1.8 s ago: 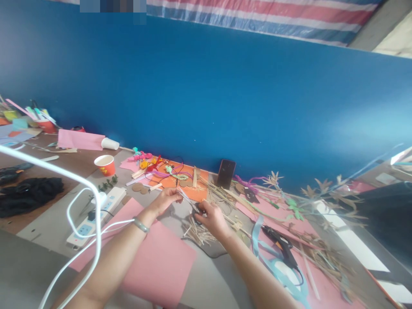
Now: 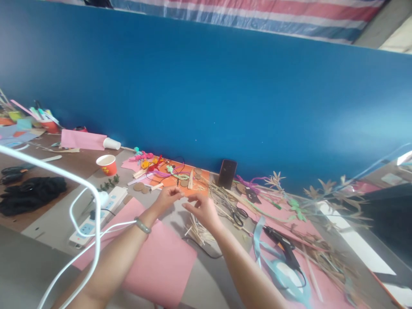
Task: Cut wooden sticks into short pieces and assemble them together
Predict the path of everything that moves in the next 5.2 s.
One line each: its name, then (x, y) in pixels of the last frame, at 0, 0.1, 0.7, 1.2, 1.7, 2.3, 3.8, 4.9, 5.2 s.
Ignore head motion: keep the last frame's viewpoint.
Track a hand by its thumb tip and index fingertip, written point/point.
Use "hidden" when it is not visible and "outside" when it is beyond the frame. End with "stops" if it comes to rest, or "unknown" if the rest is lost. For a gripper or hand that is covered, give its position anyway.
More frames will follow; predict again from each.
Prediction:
right hand: (187, 203)/(190, 201) (185, 198)/(186, 199) (190, 197)/(189, 200) (191, 196)/(190, 199) (191, 195)/(191, 202) (189, 195)/(189, 201) (194, 209)/(194, 212) (193, 195)/(194, 190) (190, 197)/(190, 197)

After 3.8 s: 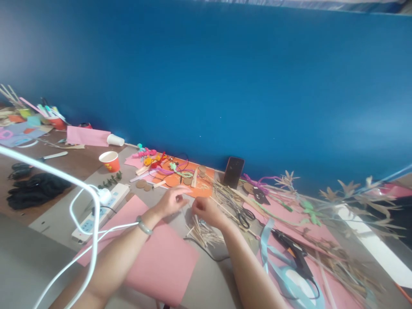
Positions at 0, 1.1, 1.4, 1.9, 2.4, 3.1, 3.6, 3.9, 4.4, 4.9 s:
left hand: (184, 198)/(190, 191) (187, 194)/(186, 197) (190, 198)/(187, 202) (186, 192)/(182, 196) (190, 198)/(189, 202) (190, 200)/(188, 201) (191, 197)/(189, 199) (191, 198)/(190, 198) (190, 195)/(187, 197) (189, 196)/(187, 200)
right hand: (197, 209)/(196, 211) (196, 194)/(197, 189) (192, 197)/(192, 196) (193, 197)/(193, 200) (190, 199)/(191, 202) (192, 197)/(193, 202) (192, 198)/(192, 202) (193, 197)/(194, 202) (191, 198)/(192, 201) (190, 198)/(190, 200)

